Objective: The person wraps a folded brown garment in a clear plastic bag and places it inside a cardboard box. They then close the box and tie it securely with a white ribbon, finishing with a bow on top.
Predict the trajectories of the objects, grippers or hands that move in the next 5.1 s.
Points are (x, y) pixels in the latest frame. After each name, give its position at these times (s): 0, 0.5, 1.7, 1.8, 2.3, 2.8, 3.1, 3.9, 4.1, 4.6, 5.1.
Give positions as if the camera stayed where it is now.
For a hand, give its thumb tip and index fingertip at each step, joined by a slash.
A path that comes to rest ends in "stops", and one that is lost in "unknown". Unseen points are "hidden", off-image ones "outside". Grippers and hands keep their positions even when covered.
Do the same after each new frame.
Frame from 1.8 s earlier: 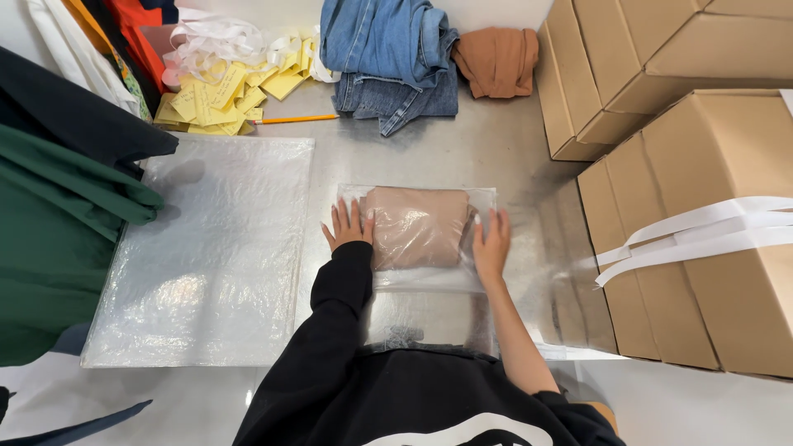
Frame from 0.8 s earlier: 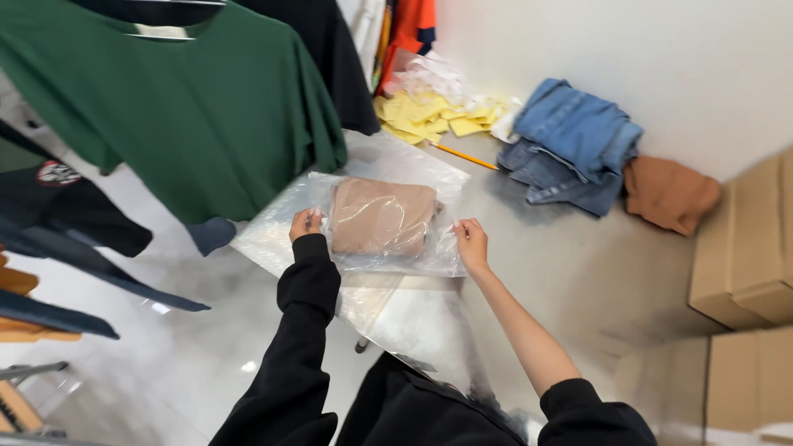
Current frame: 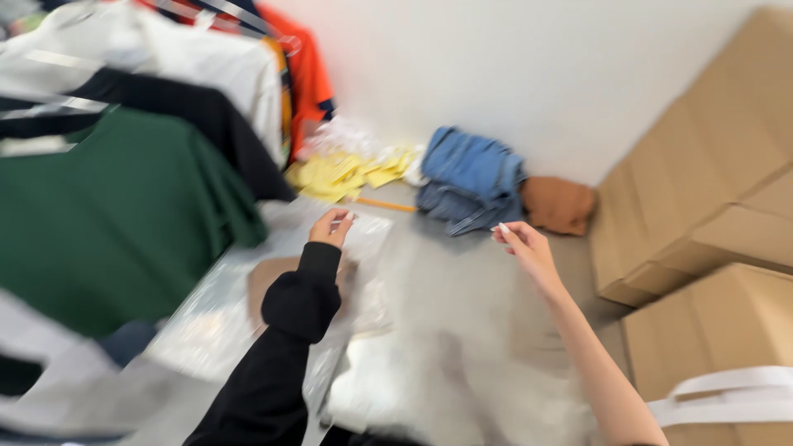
flat cardboard box with hinged lid: (750, 93) (750, 93) outside outside outside outside outside (529, 239) (524, 267) (510, 301) (517, 313)
left hand: (353, 215)/(351, 212) (506, 137)/(509, 143) (526, 125)/(528, 134) (523, 124)/(524, 133) (480, 124)/(483, 132) (468, 123)/(469, 129) (493, 161)/(484, 156) (439, 290)/(436, 287) (432, 279)/(431, 281) (438, 279)/(436, 284) (438, 271)/(422, 272)
right hand: (501, 229)/(496, 230) (769, 230)/(760, 223) outside outside outside outside (642, 229)/(720, 228) (600, 330)/(600, 317) (628, 349)/(613, 342) (604, 377)/(589, 397) (629, 396)/(642, 405)

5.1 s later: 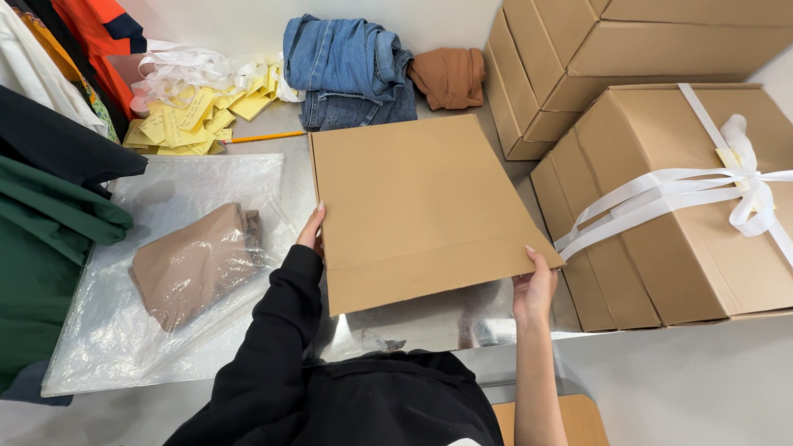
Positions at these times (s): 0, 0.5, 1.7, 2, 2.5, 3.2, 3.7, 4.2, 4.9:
folded brown garment in clear plastic bag: (195, 265) (195, 265) (195, 265) (195, 265) (185, 281) (162, 207) (397, 185) (399, 174) (400, 171)
flat cardboard box with hinged lid: (421, 208) (426, 208) (412, 182) (412, 182) (412, 182) (412, 182) (412, 182) (412, 182) (410, 168)
left hand: (326, 195)/(319, 200) (317, 214)/(312, 199) (262, 177)/(262, 175) (235, 276)/(228, 275) (224, 316)/(228, 335) (181, 219)/(180, 223) (406, 190)/(395, 190) (388, 205)/(395, 217) (331, 115)/(324, 107)
right hand: (529, 247)/(542, 249) (563, 207)/(568, 193) (477, 178)/(472, 184) (365, 226)/(365, 223) (288, 260)/(289, 258) (290, 250)/(284, 241) (440, 176)/(426, 182) (433, 196)/(433, 203) (488, 200)/(485, 192)

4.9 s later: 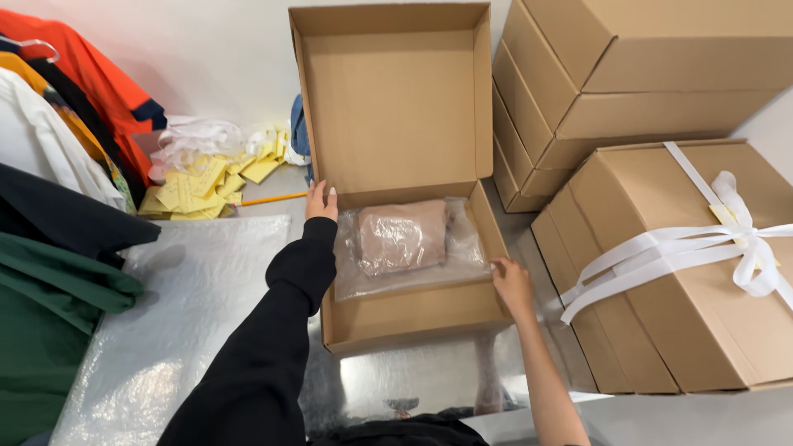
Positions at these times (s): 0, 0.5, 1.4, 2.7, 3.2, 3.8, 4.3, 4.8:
flat cardboard box with hinged lid: (413, 242) (411, 241) (425, 264) (413, 272) (411, 273) stops
left hand: (332, 189)/(325, 180) (329, 209)/(327, 204) (313, 256)/(319, 258) (335, 326)/(307, 308) (333, 319)/(311, 306) (331, 325)/(308, 309) (332, 318)/(309, 304) (318, 323)/(303, 310)
right hand: (495, 269)/(491, 260) (490, 266)/(486, 260) (529, 255)/(525, 244) (510, 317)/(518, 293) (511, 319)/(519, 297) (505, 313)/(511, 301) (492, 317)/(514, 301) (474, 309)/(506, 287)

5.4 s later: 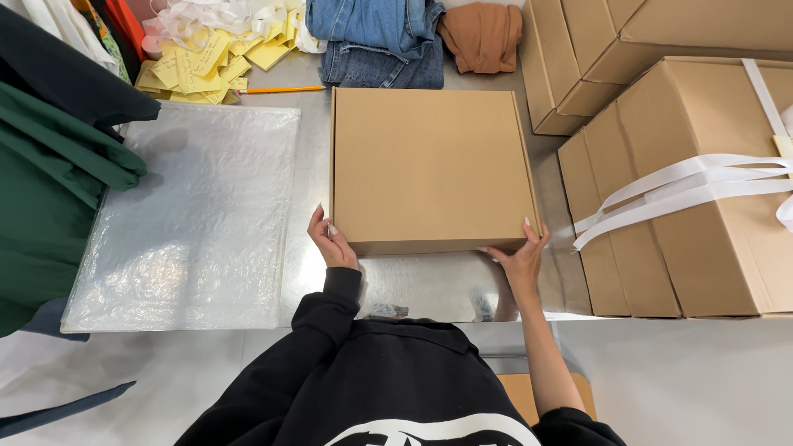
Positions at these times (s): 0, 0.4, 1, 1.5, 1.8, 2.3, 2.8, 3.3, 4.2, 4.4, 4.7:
long white ribbon: hidden hidden hidden hidden hidden (249, 14) outside (344, 98) (387, 148) (402, 148) (437, 148)
left hand: (333, 229)/(331, 222) (396, 202)/(397, 182) (370, 177)/(358, 159) (316, 117)/(317, 114) (299, 92)/(298, 94) (275, 43)/(268, 32) (281, 10)/outside (357, 109)/(358, 138) (382, 118)/(391, 104) (392, 119)/(409, 139) (375, 132)/(375, 150)
right hand: (484, 248)/(526, 224) (422, 207)/(421, 189) (442, 175)/(443, 156) (341, 111)/(334, 90) (361, 85)/(362, 92) (360, 76)/(365, 94) (361, 74)/(364, 83) (337, 51)/(314, 64) (369, 164)/(381, 186) (415, 133)/(409, 132) (511, 113)/(499, 112)

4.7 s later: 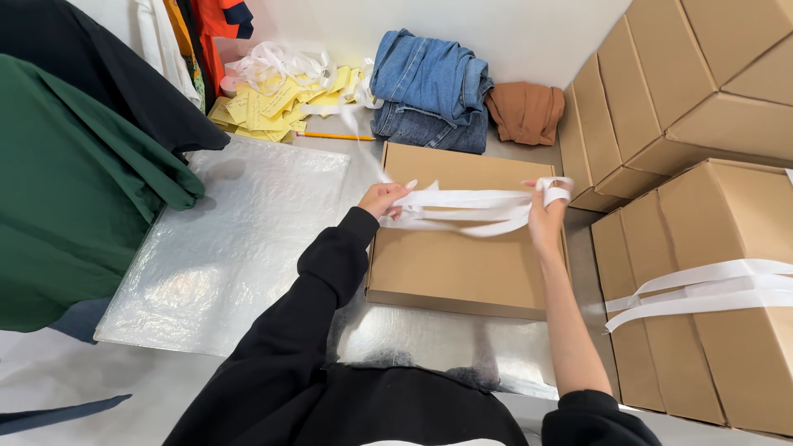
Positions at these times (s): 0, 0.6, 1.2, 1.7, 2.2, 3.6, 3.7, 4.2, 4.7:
long white ribbon: (468, 207) (432, 218) (452, 234) (446, 232) (443, 253) outside outside outside outside
left hand: (413, 185)/(411, 201) (419, 204)/(419, 214) (376, 190)/(371, 187) (422, 223)/(428, 231) (432, 247)/(424, 217) (453, 439)/(458, 396) outside/(460, 411) (444, 429)/(445, 426) (439, 423)/(440, 416)
right hand: (539, 185)/(528, 182) (415, 203)/(422, 210) (467, 227)/(467, 239) (465, 223)/(478, 208) (452, 250)/(460, 239) outside outside outside outside/(458, 421)

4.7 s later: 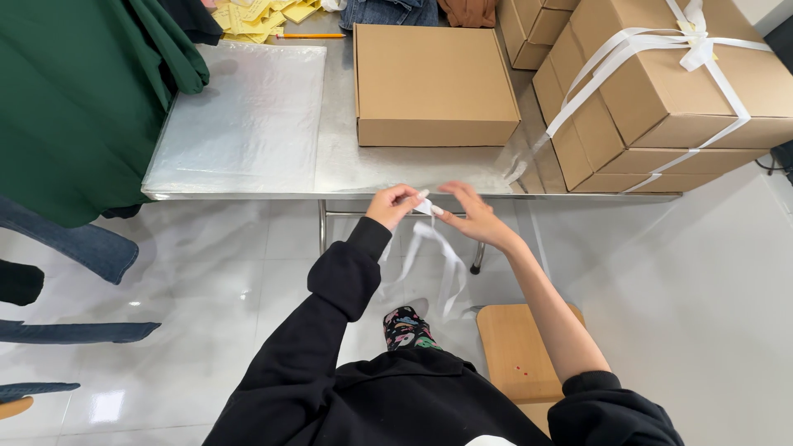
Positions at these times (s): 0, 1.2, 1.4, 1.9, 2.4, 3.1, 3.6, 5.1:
long white ribbon: (425, 223) (436, 189) (450, 163) (453, 88) (480, 80) (488, 78) (453, 60) (430, 89)
left hand: (424, 197)/(425, 197) (375, 189)/(370, 195) (377, 164)/(369, 171) (353, 90)/(351, 94) (417, 82)/(413, 76) (480, 91)/(481, 89) (413, 64)/(413, 67) (357, 79)/(359, 91)
right hand: (433, 212)/(437, 188) (502, 186)/(505, 182) (532, 161)/(534, 159) (550, 81)/(551, 86) (526, 71)/(523, 71) (498, 66)/(500, 72) (495, 54)/(497, 58) (505, 95)/(501, 96)

